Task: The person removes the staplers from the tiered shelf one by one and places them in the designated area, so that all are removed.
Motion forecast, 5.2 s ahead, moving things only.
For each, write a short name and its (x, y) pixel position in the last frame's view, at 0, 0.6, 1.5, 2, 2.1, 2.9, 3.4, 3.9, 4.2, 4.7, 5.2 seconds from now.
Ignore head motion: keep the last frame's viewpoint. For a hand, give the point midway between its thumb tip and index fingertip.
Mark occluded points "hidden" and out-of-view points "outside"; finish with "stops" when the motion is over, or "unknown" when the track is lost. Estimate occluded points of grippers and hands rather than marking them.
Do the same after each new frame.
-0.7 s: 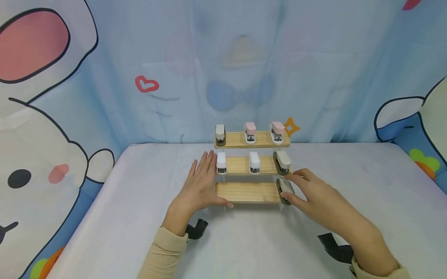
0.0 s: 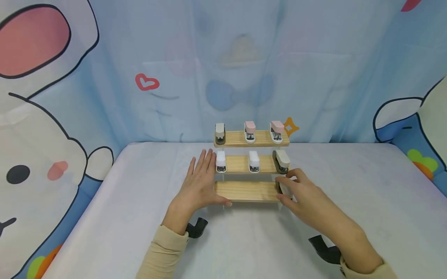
grey mini stapler: (284, 188) (284, 191) (291, 189) (299, 186) (301, 186) (310, 173) (308, 171) (304, 171) (304, 172) (303, 175) (303, 178)
right hand: (286, 186) (286, 191) (297, 188) (303, 185) (305, 185) (314, 174) (314, 171) (311, 171) (310, 173) (311, 176) (311, 177)

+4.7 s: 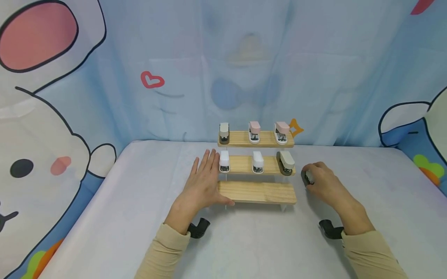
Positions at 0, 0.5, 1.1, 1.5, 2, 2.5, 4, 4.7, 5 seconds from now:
grey mini stapler: (285, 163) (285, 163) (285, 163) (285, 163) (285, 163) (285, 163) (284, 163) (297, 158) (305, 156)
right hand: (315, 179) (315, 180) (317, 181) (316, 180) (313, 169) (310, 162) (290, 165) (304, 163) (311, 160)

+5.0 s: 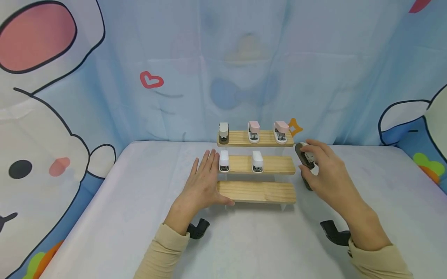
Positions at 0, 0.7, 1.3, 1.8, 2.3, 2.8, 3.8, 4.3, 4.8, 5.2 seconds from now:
grey mini stapler: (305, 155) (318, 155) (323, 159) (329, 164) (329, 170) (328, 173) (325, 178) stops
right hand: (311, 160) (323, 158) (327, 160) (332, 165) (332, 170) (332, 173) (329, 172) (327, 160) (316, 157) (299, 156)

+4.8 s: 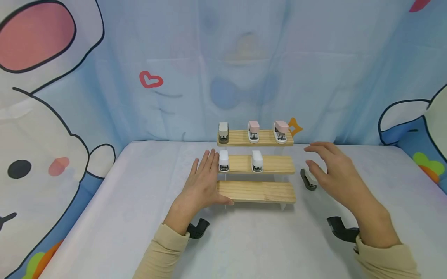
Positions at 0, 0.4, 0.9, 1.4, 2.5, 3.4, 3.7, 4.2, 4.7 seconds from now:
white mini stapler: (257, 161) (257, 161) (257, 161) (257, 161) (259, 161) (264, 159) (270, 159) (281, 160) (295, 158)
right hand: (316, 156) (298, 155) (284, 156) (270, 159) (265, 163) (270, 161) (275, 162) (286, 162) (301, 161)

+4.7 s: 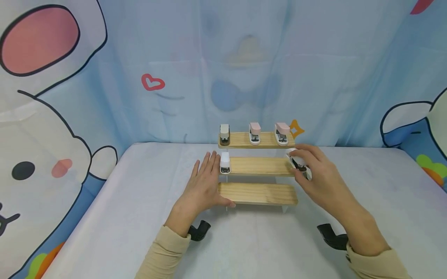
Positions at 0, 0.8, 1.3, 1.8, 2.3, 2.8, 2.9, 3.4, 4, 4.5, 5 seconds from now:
white mini stapler: (296, 160) (323, 156) (335, 157) (344, 160) (353, 165) (355, 169) (354, 170) (351, 176) (348, 181) stops
right hand: (302, 163) (327, 158) (338, 158) (347, 159) (353, 162) (356, 168) (356, 169) (354, 176) (354, 179) (347, 163) (331, 161)

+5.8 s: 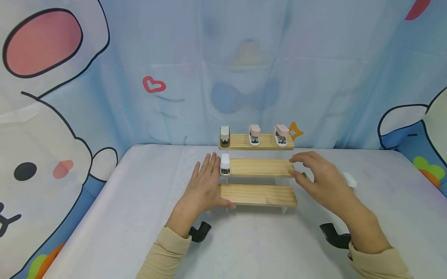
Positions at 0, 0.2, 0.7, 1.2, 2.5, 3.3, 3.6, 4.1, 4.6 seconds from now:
white mini stapler: (225, 164) (225, 164) (225, 164) (225, 164) (235, 165) (246, 167) (254, 167) (269, 167) (288, 168)
right hand: (301, 167) (292, 167) (267, 167) (251, 166) (242, 167) (252, 166) (261, 167) (275, 167) (294, 169)

